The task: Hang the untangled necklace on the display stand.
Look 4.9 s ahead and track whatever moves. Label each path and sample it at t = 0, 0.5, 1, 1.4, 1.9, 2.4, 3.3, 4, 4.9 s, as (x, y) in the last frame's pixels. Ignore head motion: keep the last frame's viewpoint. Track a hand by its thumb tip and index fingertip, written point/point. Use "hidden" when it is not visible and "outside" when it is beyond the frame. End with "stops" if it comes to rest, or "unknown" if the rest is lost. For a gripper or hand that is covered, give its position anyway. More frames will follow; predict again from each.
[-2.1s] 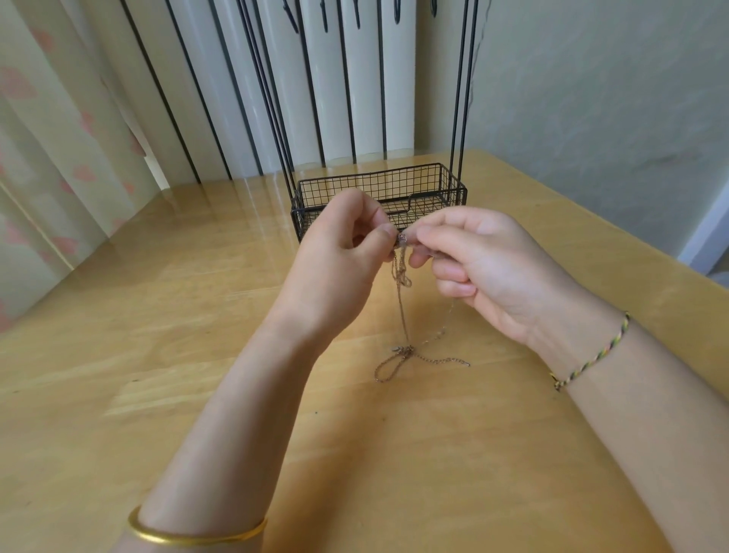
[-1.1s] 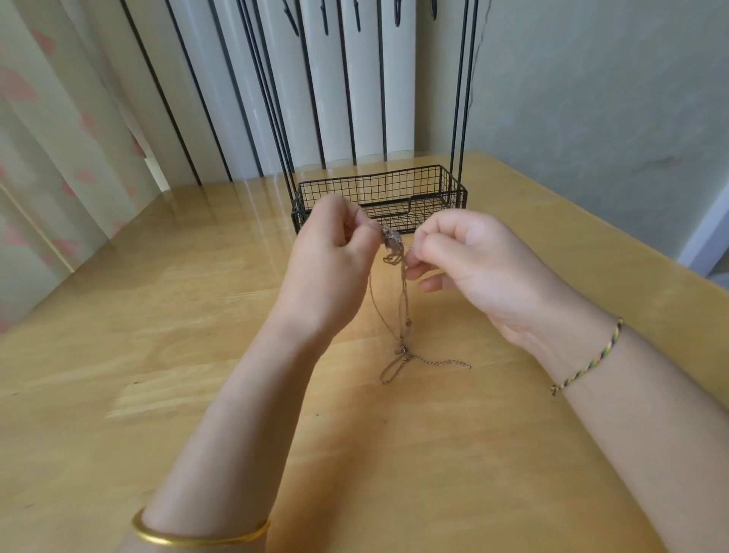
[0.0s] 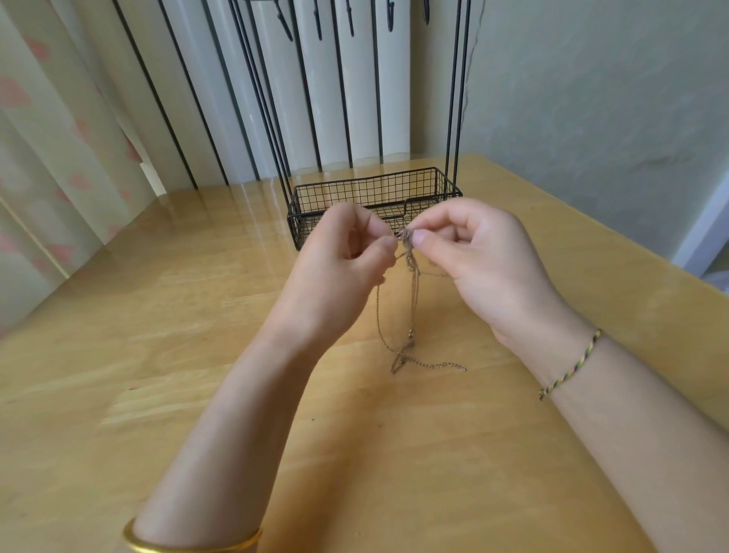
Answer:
tangled silver pendant necklaces: (411, 283) (406, 278) (373, 274) (381, 282) (388, 303) (407, 325) (393, 310) (421, 277) (377, 300)
left hand: (390, 237)/(388, 237) (322, 234)/(331, 241) (322, 236)/(333, 237) (294, 227)/(327, 238) (315, 295)/(322, 284) (350, 309)/(380, 309) (373, 257)/(380, 271) (357, 265)/(375, 262) (328, 228)/(348, 233)
right hand: (411, 230)/(403, 228) (430, 232)/(427, 236) (458, 219)/(456, 219) (447, 232)/(435, 238) (463, 245)/(447, 225) (447, 236)/(422, 230) (388, 273)/(390, 277) (491, 204)/(490, 204) (368, 289)/(375, 289)

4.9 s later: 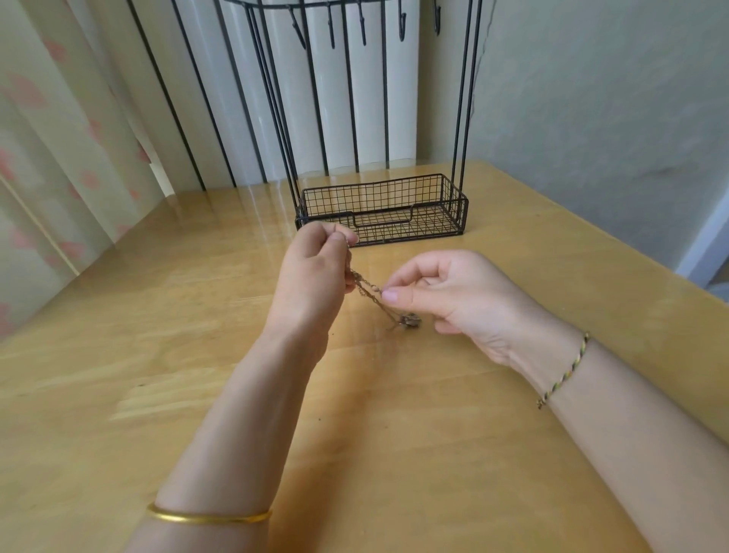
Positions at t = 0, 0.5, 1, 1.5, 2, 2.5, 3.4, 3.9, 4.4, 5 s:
tangled silver pendant necklaces: (384, 303) (426, 280) (367, 265) (361, 270) (379, 276) (410, 263) (419, 263) (418, 257) (407, 253) (384, 243)
left hand: (337, 232)/(357, 237) (386, 260)/(398, 264) (306, 237)/(322, 247) (298, 241)/(294, 233) (316, 209)/(327, 210) (335, 247)/(339, 220) (289, 241)/(293, 247) (284, 265)/(296, 245) (392, 228)/(415, 214) (410, 164)/(395, 165)
right hand: (376, 293)/(383, 292) (455, 215)/(454, 221) (508, 217)/(495, 221) (470, 230)/(480, 235) (388, 286)/(387, 291) (441, 254)/(435, 257) (451, 250)/(447, 257) (427, 239)/(426, 230) (413, 194)/(407, 200) (407, 130)/(381, 126)

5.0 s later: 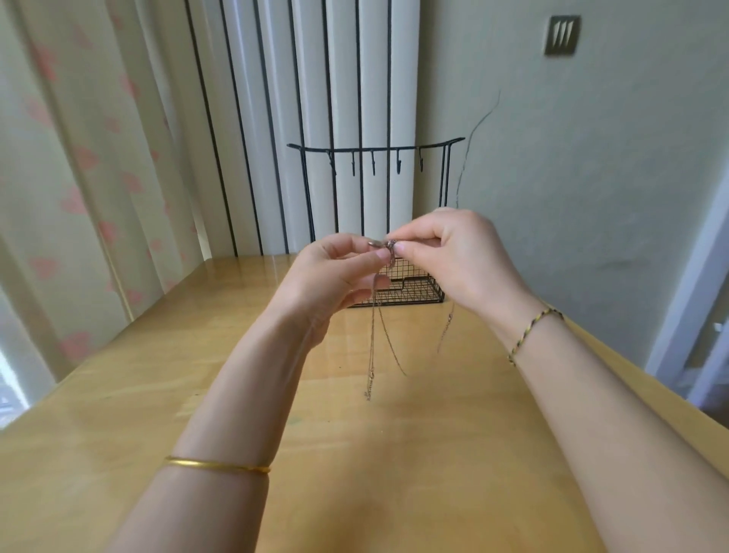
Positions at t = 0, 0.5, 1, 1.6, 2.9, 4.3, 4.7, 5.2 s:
tangled silver pendant necklaces: (378, 296) (369, 289) (352, 267) (363, 282) (377, 331) (377, 341) stops
left hand: (393, 257)/(385, 257) (357, 219)/(348, 220) (343, 214)/(343, 212) (351, 232)/(353, 239) (372, 301)/(375, 298) (372, 304)/(373, 310) (374, 306)/(375, 310) (377, 314)/(378, 317)
right hand: (393, 240)/(379, 237) (383, 210)/(373, 211) (388, 262)/(380, 272) (421, 265)/(410, 281) (401, 316)/(391, 301) (394, 311)/(386, 300) (383, 309)/(382, 310) (383, 313)/(384, 318)

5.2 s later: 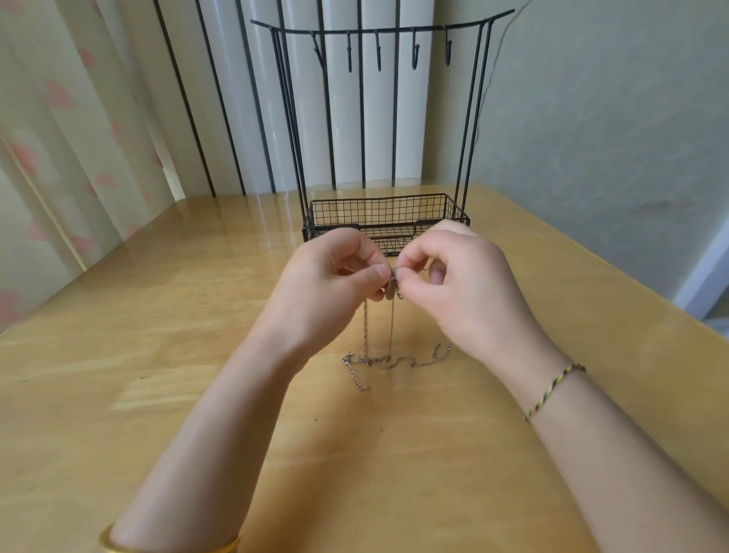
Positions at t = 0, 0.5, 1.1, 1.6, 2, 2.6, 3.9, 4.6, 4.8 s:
tangled silver pendant necklaces: (390, 314) (389, 313) (405, 326) (416, 330) (397, 314) (392, 309) (384, 274) (410, 286) (417, 295)
left hand: (385, 270)/(386, 275) (374, 273)/(378, 272) (367, 277)/(385, 268) (420, 327)/(409, 304) (408, 308)/(407, 304) (381, 263)/(391, 272) (335, 219)/(353, 233) (395, 261)/(396, 267) (386, 255)/(388, 261)
right hand: (394, 269)/(395, 277) (410, 272)/(407, 281) (413, 267)/(413, 274) (416, 257)/(414, 262) (447, 235)/(443, 240) (452, 240)/(452, 239) (389, 272)/(387, 269) (400, 248)/(405, 253) (402, 254)/(403, 259)

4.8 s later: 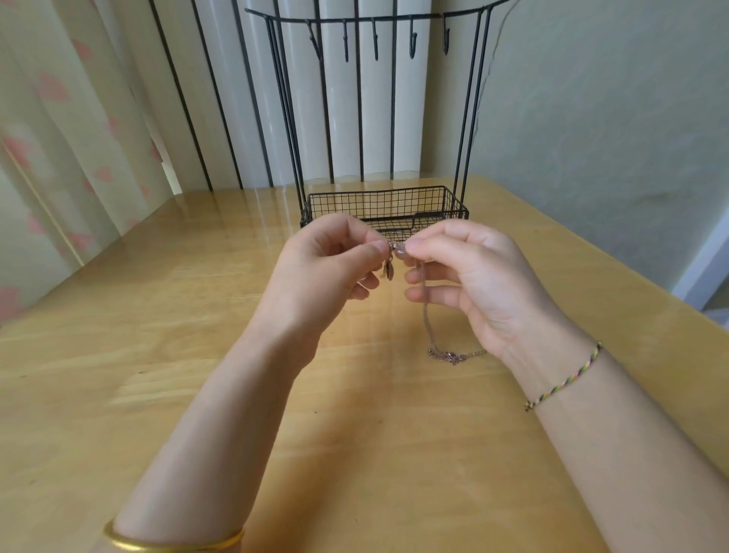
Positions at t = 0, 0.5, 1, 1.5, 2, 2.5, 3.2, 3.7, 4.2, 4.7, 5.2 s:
tangled silver pendant necklaces: (416, 287) (403, 292) (389, 300) (402, 278) (405, 290) (400, 293) (393, 297) (385, 300) (400, 286) (385, 285) (391, 285)
left hand: (384, 247)/(386, 253) (372, 239)/(373, 239) (378, 241)/(383, 251) (349, 222)/(353, 207) (402, 280)/(406, 257) (369, 232)/(367, 242) (365, 229)/(363, 238) (357, 220)/(358, 231) (356, 221)/(357, 231) (340, 213)/(343, 220) (364, 218)/(365, 225)
right hand: (400, 247)/(401, 251) (412, 254)/(406, 250) (377, 260)/(381, 260) (412, 253)/(413, 254) (413, 239)/(414, 245) (409, 246)/(406, 255) (421, 235)/(417, 254) (387, 259)/(386, 264) (457, 212)/(463, 247) (434, 238)/(443, 274) (378, 260)/(381, 262)

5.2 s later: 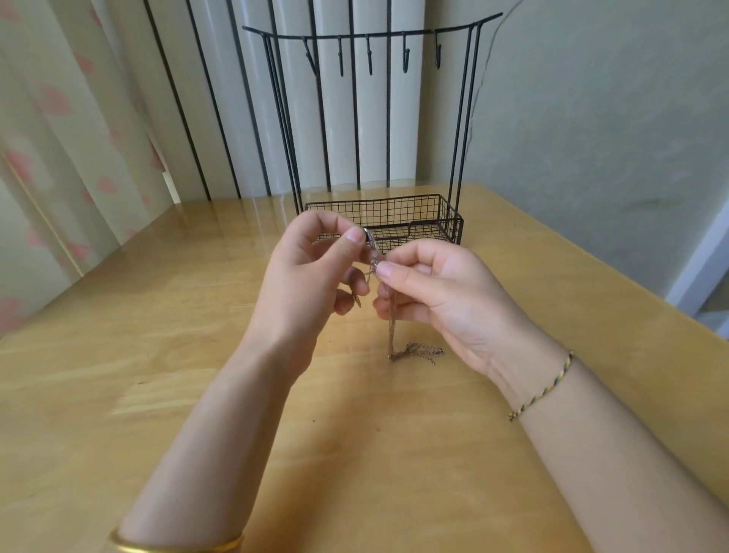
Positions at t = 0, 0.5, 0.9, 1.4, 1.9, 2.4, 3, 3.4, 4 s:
tangled silver pendant necklaces: (386, 294) (402, 291) (398, 294) (390, 293) (395, 297) (397, 295) (388, 303) (394, 306) (386, 306)
left hand: (359, 230)/(360, 237) (353, 231)/(356, 241) (355, 243)/(359, 237) (379, 262)/(383, 265) (358, 249)/(365, 249) (364, 275)/(372, 254) (351, 256)/(380, 262) (403, 272)/(392, 276) (369, 248)/(366, 260)
right hand: (374, 270)/(377, 272) (382, 261)/(388, 267) (391, 252)/(391, 265) (392, 263)/(397, 269) (392, 274)/(397, 275) (394, 263)/(396, 271) (400, 261)/(403, 268) (406, 250)/(411, 258) (388, 272)/(383, 274)

